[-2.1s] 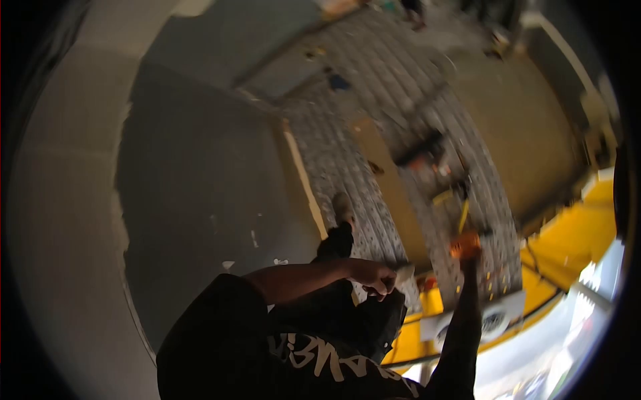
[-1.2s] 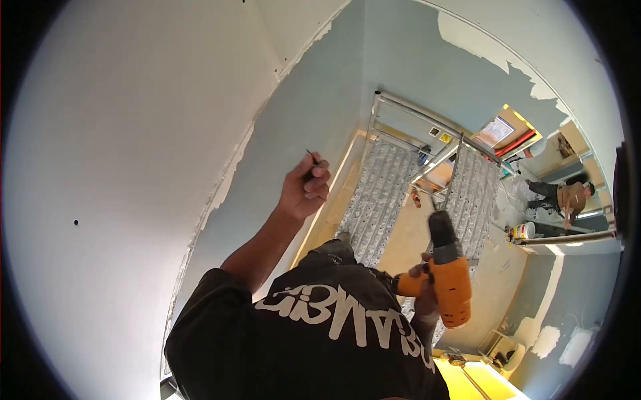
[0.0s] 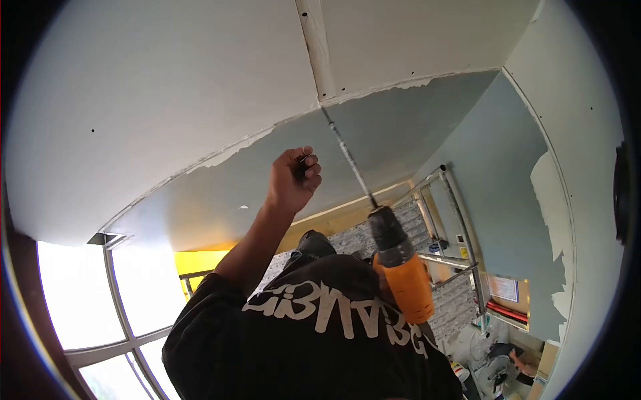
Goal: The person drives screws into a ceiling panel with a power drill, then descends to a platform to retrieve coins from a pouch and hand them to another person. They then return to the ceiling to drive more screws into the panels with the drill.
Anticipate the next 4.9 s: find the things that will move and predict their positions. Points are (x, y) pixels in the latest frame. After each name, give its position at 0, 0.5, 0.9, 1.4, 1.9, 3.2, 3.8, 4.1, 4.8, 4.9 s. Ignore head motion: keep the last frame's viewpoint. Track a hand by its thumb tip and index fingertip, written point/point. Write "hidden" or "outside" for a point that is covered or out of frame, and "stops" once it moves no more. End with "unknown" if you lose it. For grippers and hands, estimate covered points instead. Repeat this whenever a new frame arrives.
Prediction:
orange cordless drill: (403, 272) (411, 266) (373, 242) (361, 237) (350, 254) (345, 204) (362, 251) (333, 263) (273, 273) (267, 277)
handful of black screws: (299, 170) hidden hidden hidden hidden hidden (265, 190) (235, 218) hidden hidden
black screw: (324, 111) (350, 97) (315, 113) (301, 114) (296, 122) (306, 102) stops
left hand: (300, 143)/(308, 151) (308, 106)/(289, 114) (307, 87)/(288, 97) (304, 86)/(288, 94) (305, 89)/(290, 92) (299, 86)/(286, 96) (261, 172)/(265, 180) (229, 201)/(237, 194) (179, 197)/(181, 198) (179, 194)/(183, 198)
right hand: (379, 268)/(385, 264) (380, 262)/(388, 259) (356, 233)/(368, 229) (345, 224)/(353, 220) (343, 234)/(353, 236) (337, 198)/(348, 177) (339, 255)/(347, 237) (317, 264)/(320, 246) (262, 260)/(269, 252) (257, 259)/(265, 251)

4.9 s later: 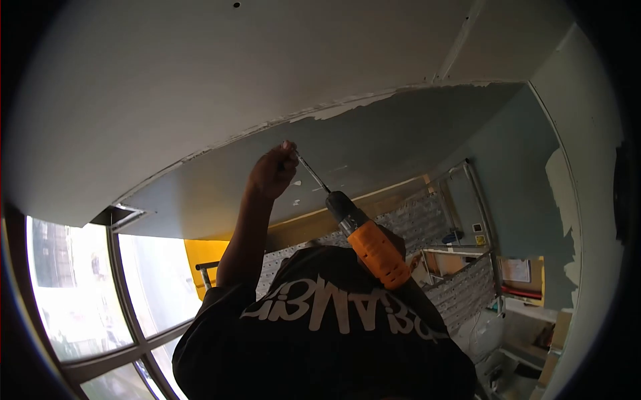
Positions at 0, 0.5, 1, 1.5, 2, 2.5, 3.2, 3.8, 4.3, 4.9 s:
orange cordless drill: (372, 244) (364, 248) (376, 219) (373, 245) (371, 236) (366, 208) (374, 225) (367, 255) (372, 256) (353, 259)
black screw: hidden (312, 131) (323, 107) (318, 121) (323, 119) (323, 103) stops
left hand: (285, 143)/(290, 147) (307, 122)/(311, 133) (322, 107)/(332, 112) (276, 107)/(290, 108) (278, 118)/(290, 122) (295, 209)/(301, 210) (273, 221)/(281, 216) (256, 211)/(262, 210) (259, 209)/(265, 210) (226, 188)/(236, 193)
right hand: (363, 225)/(366, 217) (354, 240)/(363, 225) (356, 224)/(372, 204) (370, 243)/(379, 248) (354, 224)/(360, 219) (358, 200)/(362, 185) (362, 219)/(360, 212) (361, 229)/(365, 223) (363, 232)/(367, 226) (350, 240)/(358, 235)

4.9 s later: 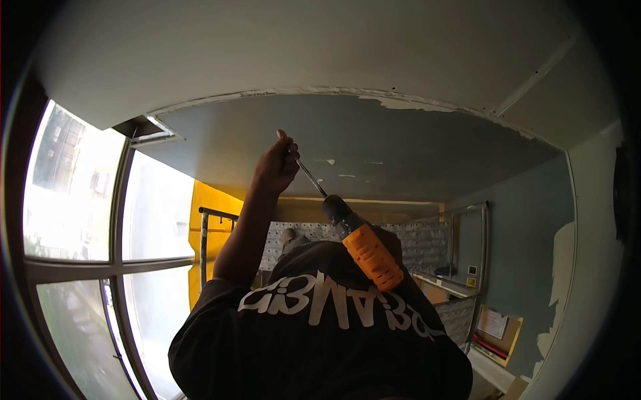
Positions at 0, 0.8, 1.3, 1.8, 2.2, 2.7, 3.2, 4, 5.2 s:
orange cordless drill: (367, 247) (331, 241) (311, 243) (322, 226) (318, 242) (304, 244) (272, 196) (259, 185) (237, 221)
black screw: hidden hidden (274, 118) (302, 95) (319, 106) (314, 110) (291, 89) (278, 83) (277, 82)
left hand: (280, 132)/(288, 141) (248, 117)/(251, 123) (257, 107)/(261, 116) (275, 94)/(289, 96) (253, 91)/(264, 94) (244, 86)/(254, 90) (242, 138)/(252, 139) (229, 194)/(235, 195) (186, 130)/(188, 133)
right hand: (371, 228)/(379, 226) (332, 236)/(340, 238) (311, 241)/(319, 248) (321, 236)/(330, 245) (319, 253)/(325, 261) (306, 225)/(317, 222) (266, 185)/(282, 170) (276, 180)/(276, 159) (229, 210)/(232, 202)

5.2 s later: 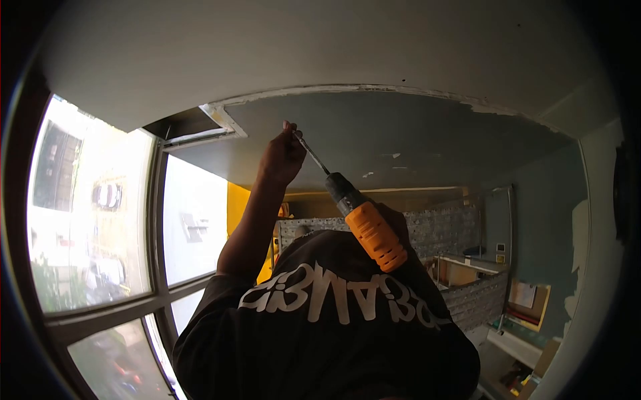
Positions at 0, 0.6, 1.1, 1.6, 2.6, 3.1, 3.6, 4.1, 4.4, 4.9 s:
orange cordless drill: (370, 225) (312, 216) (322, 220) (322, 231) (283, 193) (293, 189) (316, 240) (292, 245) (262, 239) (209, 213)
black screw: (292, 131) (284, 94) (299, 91) (305, 97) (288, 84) stops
black screw: hidden hidden hidden hidden hidden (245, 192) (217, 180) (211, 173) (201, 145) (180, 111)
left hand: (286, 124)/(292, 127) (275, 100)/(284, 101) (285, 92)/(294, 95) (278, 134)/(286, 136) (248, 177)/(250, 180) (247, 192)/(255, 192) (210, 181)/(217, 185) (205, 167)/(207, 173) (201, 144)/(203, 147) (190, 111)/(205, 112)
right hand: (361, 215)/(356, 205) (308, 204)/(315, 184) (316, 207)/(314, 203) (322, 208)/(322, 207) (286, 187)/(297, 170) (300, 189)/(304, 163) (311, 239)/(306, 221) (285, 243)/(281, 228) (260, 230)/(258, 215) (221, 200)/(215, 190)

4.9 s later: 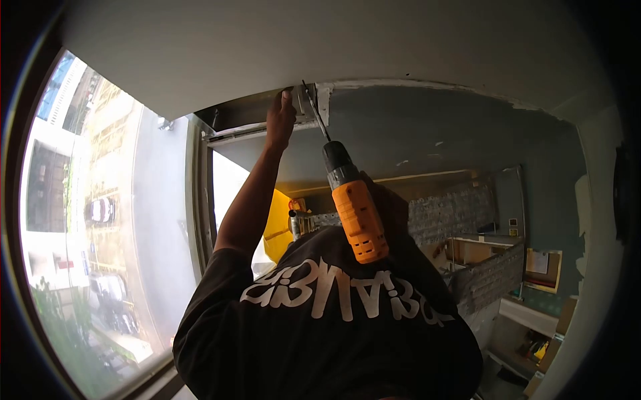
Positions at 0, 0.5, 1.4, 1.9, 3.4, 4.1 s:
orange cordless drill: (357, 208) (345, 216) (344, 220) (315, 197) (319, 197) (444, 220)
left hand: (285, 89)/(296, 93) (286, 86)/(293, 105) (288, 86)/(291, 106) (287, 87)/(298, 97) (285, 186)/(289, 176) (315, 203)/(324, 201)
right hand: (377, 192)/(360, 181) (349, 212)/(350, 194) (355, 216)/(359, 200) (327, 193)/(330, 168) (338, 192)/(333, 163) (441, 218)/(429, 204)

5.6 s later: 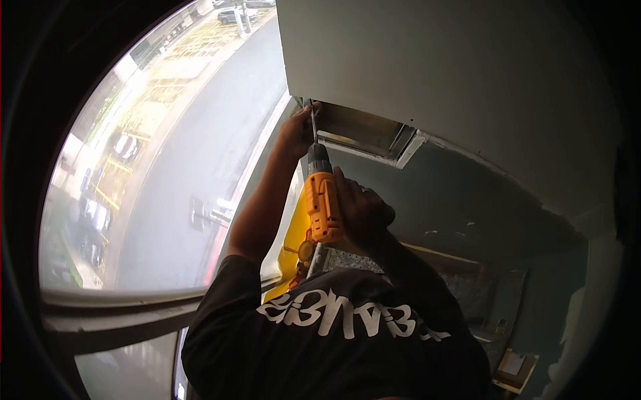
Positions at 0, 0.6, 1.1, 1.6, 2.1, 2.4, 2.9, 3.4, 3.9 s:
orange cordless drill: (324, 198) (299, 184) (291, 174) (289, 173) (284, 168) (280, 169) (273, 170) (278, 172) (294, 174)
black screw: (311, 102) (304, 90) (307, 85) (303, 87) (306, 85) (306, 86) (306, 89) (308, 91) (313, 94)
left hand: (306, 107)/(318, 106) (301, 110)/(313, 109) (300, 106)/(306, 102) (297, 104)/(303, 104) (300, 107)/(313, 103) (314, 146)/(320, 150) (320, 162)/(323, 170) (326, 167)/(334, 171) (311, 162)/(319, 157)
right hand: (341, 202)/(341, 170) (312, 189)/(319, 159) (303, 179)/(316, 146) (301, 175)/(313, 144) (300, 175)/(308, 143) (299, 173)/(305, 145) (296, 171)/(297, 143) (299, 171)/(297, 145) (311, 189)/(318, 147)

